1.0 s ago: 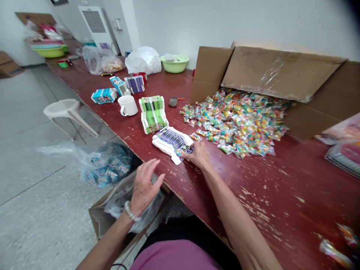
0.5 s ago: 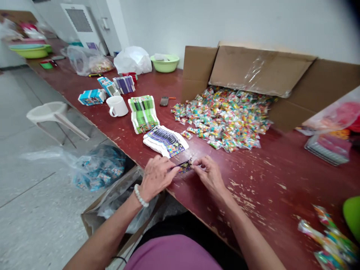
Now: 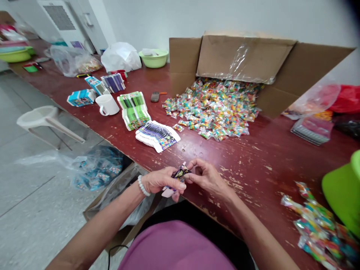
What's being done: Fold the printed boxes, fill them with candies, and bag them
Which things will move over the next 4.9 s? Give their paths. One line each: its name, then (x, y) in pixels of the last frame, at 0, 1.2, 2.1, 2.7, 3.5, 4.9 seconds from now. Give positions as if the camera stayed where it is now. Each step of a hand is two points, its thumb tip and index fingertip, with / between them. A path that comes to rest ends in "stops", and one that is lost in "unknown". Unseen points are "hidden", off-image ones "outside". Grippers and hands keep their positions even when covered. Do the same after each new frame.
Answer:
purple printed candy box: (177, 180) (183, 182) (186, 188) (180, 193) (184, 189) (172, 168)
left hand: (187, 191)/(186, 190) (197, 187)/(192, 187) (186, 179)/(188, 175) (180, 170)/(193, 176) (184, 170)/(194, 185) (172, 164)/(164, 161)
right hand: (186, 175)/(187, 172) (189, 175)/(191, 173) (195, 175)/(194, 174) (191, 179)/(187, 181) (189, 173)/(190, 177) (205, 159)/(203, 157)

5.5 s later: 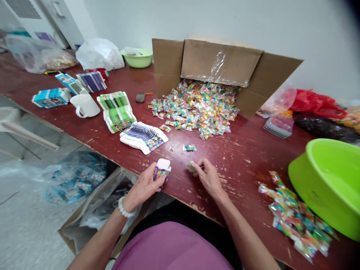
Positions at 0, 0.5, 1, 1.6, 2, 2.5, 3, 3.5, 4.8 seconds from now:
purple printed candy box: (161, 173) (169, 182) (168, 185) (169, 190) (172, 189) (166, 186) (124, 192) hidden hidden
purple printed candy box: hidden hidden hidden hidden hidden hidden (154, 142) (151, 143) (168, 176)
left hand: (164, 176)/(164, 171) (174, 190)/(177, 181) (169, 170)/(177, 176) (170, 166)/(179, 173) (171, 165)/(185, 167) (168, 168)/(174, 162) (122, 176)/(127, 175) (120, 178)/(118, 171) (169, 179)/(164, 170)
right hand: (191, 163)/(197, 170) (177, 177)/(178, 166) (178, 175)/(178, 167) (177, 181)/(175, 182) (175, 176)/(178, 178) (163, 201)/(166, 170) (149, 166)/(155, 145) (158, 140)/(164, 139) (174, 166)/(173, 167)

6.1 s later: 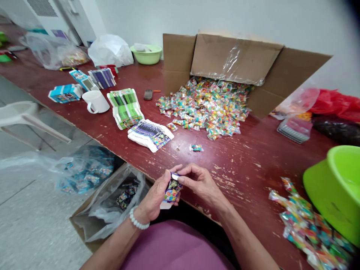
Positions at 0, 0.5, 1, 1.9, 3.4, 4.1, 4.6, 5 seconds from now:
purple printed candy box: (172, 191) (173, 190) (173, 194) (176, 196) (168, 167) (178, 214) outside outside
small clear packet with teal candy: (196, 148) (196, 148) (196, 148) (196, 148) (192, 157) (183, 190) hidden hidden
left hand: (170, 170)/(179, 166) (174, 171)/(183, 168) (175, 173)/(184, 170) (180, 176)/(187, 172) (164, 163)/(162, 158) (186, 219)/(191, 190) (174, 225)/(193, 221) outside/(192, 245)
right hand: (178, 178)/(179, 178) (178, 175)/(179, 178) (178, 178)/(181, 182) (184, 183)/(185, 189) (192, 157)/(192, 156) (186, 185)/(190, 170) (195, 261)/(192, 220) outside/(181, 268)

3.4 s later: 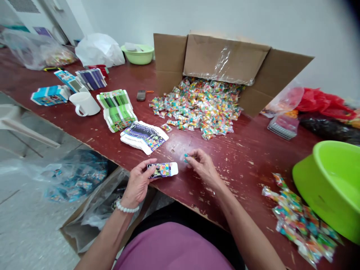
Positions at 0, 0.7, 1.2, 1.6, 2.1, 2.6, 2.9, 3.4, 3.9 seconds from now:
purple printed candy box: (163, 170) (173, 214) (164, 269) outside outside outside (155, 244) hidden hidden
small clear packet with teal candy: (187, 158) (178, 198) hidden hidden hidden hidden hidden hidden hidden
left hand: (158, 166)/(156, 161) (182, 224)/(186, 193) (167, 233)/(188, 226) outside/(187, 253) (179, 249)/(188, 241) (174, 232)/(191, 213) (154, 210)/(167, 209) unknown
right hand: (187, 158)/(187, 158) (181, 188)/(185, 173) (189, 269)/(186, 225) outside outside outside (148, 263)/(148, 222) (168, 198)/(173, 177) (185, 188)/(182, 185)

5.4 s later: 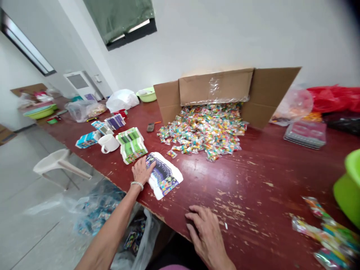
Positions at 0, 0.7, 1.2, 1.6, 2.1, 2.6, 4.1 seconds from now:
purple printed candy box: (168, 184) (168, 184) (168, 184) (168, 184) (168, 184) (168, 184) (183, 209)
pile of wrapped candies: (205, 130) (205, 130) (205, 130) (203, 133) (204, 132) (203, 131) (202, 149)
left hand: (153, 163)/(146, 157) (163, 128)/(158, 127) (168, 124)/(159, 124) (169, 130)/(166, 130) (181, 136)/(179, 136) (199, 143)/(199, 137) (184, 210)/(173, 203)
right hand: (194, 225)/(187, 219) (245, 142)/(255, 141) (244, 128)/(250, 125) (233, 130)/(236, 129) (231, 136)/(232, 134) (229, 144)/(229, 147) (192, 201)/(191, 193)

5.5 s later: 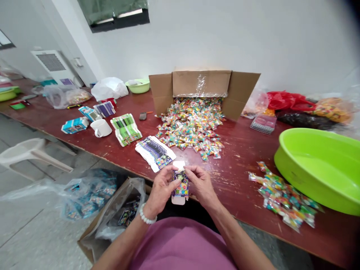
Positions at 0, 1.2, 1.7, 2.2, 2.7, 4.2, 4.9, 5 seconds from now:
purple printed candy box: (180, 184) (180, 190) (181, 192) (179, 186) (173, 174) (185, 188) (184, 190) (181, 189)
left hand: (182, 180)/(177, 170) (179, 169)/(189, 175) (181, 170)/(192, 189) (185, 173)/(184, 170) (176, 164)/(171, 160) (186, 171)/(194, 180) (184, 169)/(193, 177) (180, 167)/(193, 179)
right hand: (185, 170)/(184, 170) (186, 176)/(187, 180) (184, 172)/(186, 176) (198, 160)/(196, 157) (207, 157)/(203, 157) (191, 175)/(187, 168) (184, 176)/(186, 177) (182, 174)/(184, 177)

